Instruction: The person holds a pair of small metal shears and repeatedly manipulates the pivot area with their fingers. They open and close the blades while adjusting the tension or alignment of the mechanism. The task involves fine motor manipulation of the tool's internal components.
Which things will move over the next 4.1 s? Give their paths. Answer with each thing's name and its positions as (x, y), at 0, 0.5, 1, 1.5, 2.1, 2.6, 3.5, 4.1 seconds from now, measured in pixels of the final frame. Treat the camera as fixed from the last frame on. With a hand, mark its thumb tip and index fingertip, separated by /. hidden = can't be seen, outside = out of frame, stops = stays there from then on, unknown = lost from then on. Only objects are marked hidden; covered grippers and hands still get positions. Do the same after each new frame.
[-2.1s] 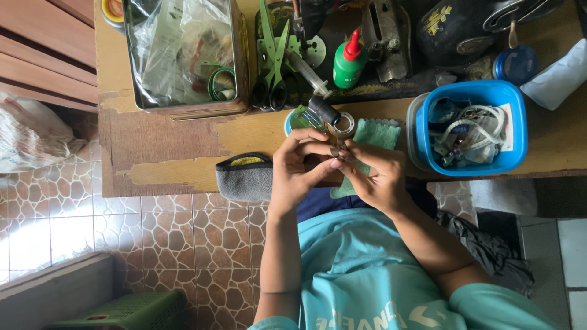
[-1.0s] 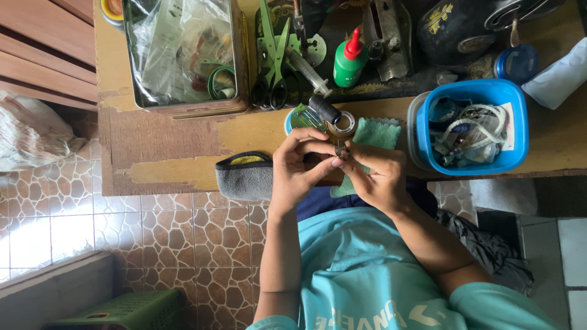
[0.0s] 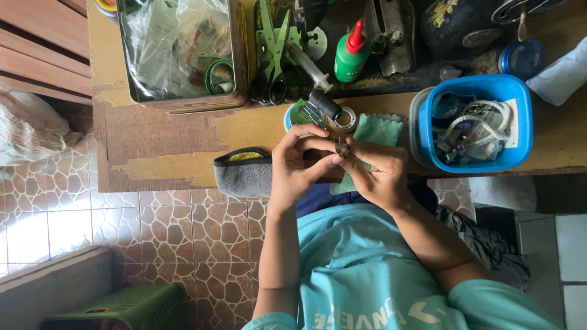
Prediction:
left hand: (338, 159)/(323, 133) (342, 164)/(332, 144) (343, 162)/(341, 147) (343, 161)/(340, 148) (342, 162)/(339, 150) (341, 161)/(340, 150) (343, 161)/(340, 150) (341, 160)/(337, 143)

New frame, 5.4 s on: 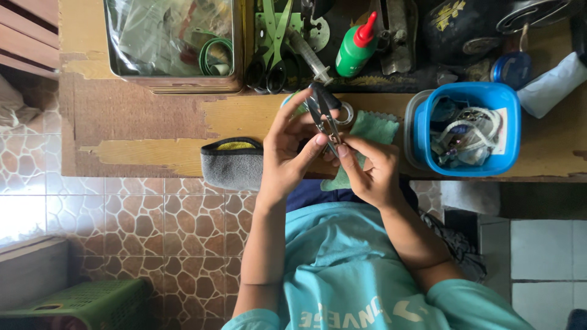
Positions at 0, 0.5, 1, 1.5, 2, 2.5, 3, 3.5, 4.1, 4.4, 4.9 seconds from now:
small metal thread snips: (326, 122) (322, 128) (318, 128) (320, 126) (325, 123) (323, 123) (325, 120) (325, 120) (320, 124) (318, 125) (312, 128)
left hand: (322, 140)/(308, 100) (326, 143)/(326, 126) (320, 140)/(320, 120) (321, 139)/(326, 114) (328, 138)/(329, 124) (322, 136)/(323, 127) (322, 135)/(321, 123) (324, 136)/(321, 125) (317, 130)/(315, 137) (313, 132)/(313, 134) (305, 128)/(304, 127)
right hand: (339, 145)/(332, 137) (340, 149)/(337, 142) (327, 158)/(333, 140) (333, 154)/(333, 139) (335, 152)/(339, 142) (336, 151)/(337, 140) (331, 154)/(333, 148) (331, 153)/(333, 148) (329, 157)/(333, 150) (327, 157)/(329, 146) (322, 156)/(328, 136)

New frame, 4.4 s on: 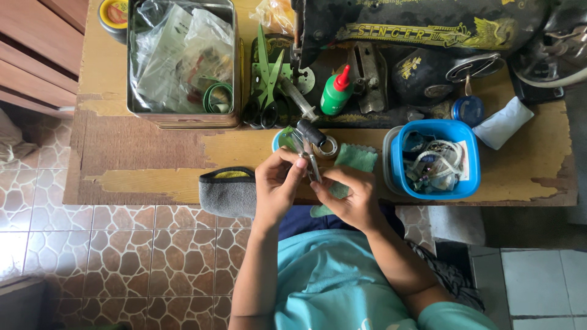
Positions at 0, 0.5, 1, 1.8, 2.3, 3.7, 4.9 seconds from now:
small metal thread snips: (307, 157) (302, 159) (300, 164) (307, 164) (310, 162) (304, 165) (299, 171)
left hand: (303, 163)/(303, 165) (296, 160)/(295, 159) (299, 161)/(302, 155) (296, 165)/(303, 162) (305, 165)/(303, 161) (299, 164)/(298, 162) (297, 163)/(285, 171)
right hand: (315, 183)/(317, 174) (311, 183)/(316, 166) (313, 183)/(320, 168) (323, 178)/(331, 164) (323, 178)/(329, 164) (321, 181)/(322, 178) (314, 187)/(322, 182)

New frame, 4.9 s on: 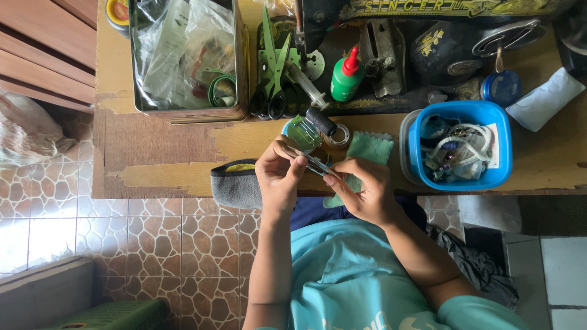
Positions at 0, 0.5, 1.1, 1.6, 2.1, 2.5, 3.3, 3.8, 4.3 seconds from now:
small metal thread snips: (309, 161) (312, 159) (320, 156) (321, 155) (314, 157) (315, 157) (317, 159) stops
left hand: (306, 153)/(295, 161) (308, 156)/(297, 164) (306, 152)/(309, 147) (309, 151)/(309, 144) (308, 155)/(310, 139) (302, 150)/(311, 138) (304, 153)/(314, 144) (304, 156)/(313, 155) (304, 156)/(313, 154)
right hand: (326, 178)/(335, 172) (328, 176)/(336, 170) (333, 170)/(341, 166) (333, 170)/(334, 153) (331, 169)/(327, 153) (330, 169)/(329, 153) (328, 173)/(331, 156) stops

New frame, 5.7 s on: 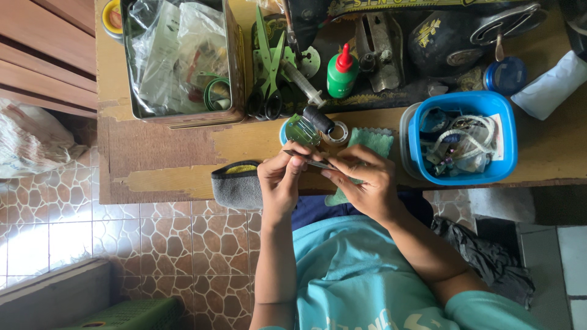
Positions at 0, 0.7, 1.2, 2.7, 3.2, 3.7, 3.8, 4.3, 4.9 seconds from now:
left hand: (303, 153)/(312, 152) (302, 156)/(312, 156) (302, 160)/(314, 156) (293, 168)/(303, 146) (278, 164)/(285, 150) (279, 153)/(285, 141) (279, 151)/(285, 139) (279, 153)/(285, 143) (282, 169)/(282, 113)

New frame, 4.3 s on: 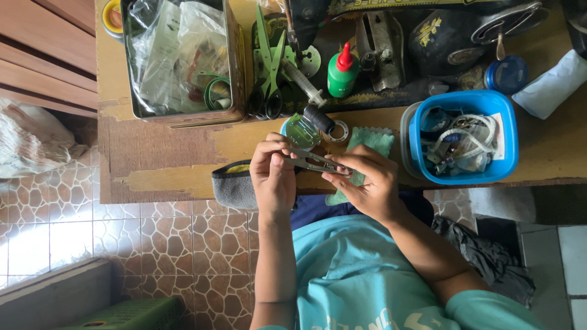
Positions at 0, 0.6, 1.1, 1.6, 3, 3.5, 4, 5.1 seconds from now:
left hand: (279, 152)/(284, 142) (282, 167)/(282, 111) (303, 161)/(305, 128) (304, 161)/(313, 149) (303, 158)/(313, 152) (305, 158)/(313, 156) (305, 160)/(311, 159) (305, 169)/(312, 157)

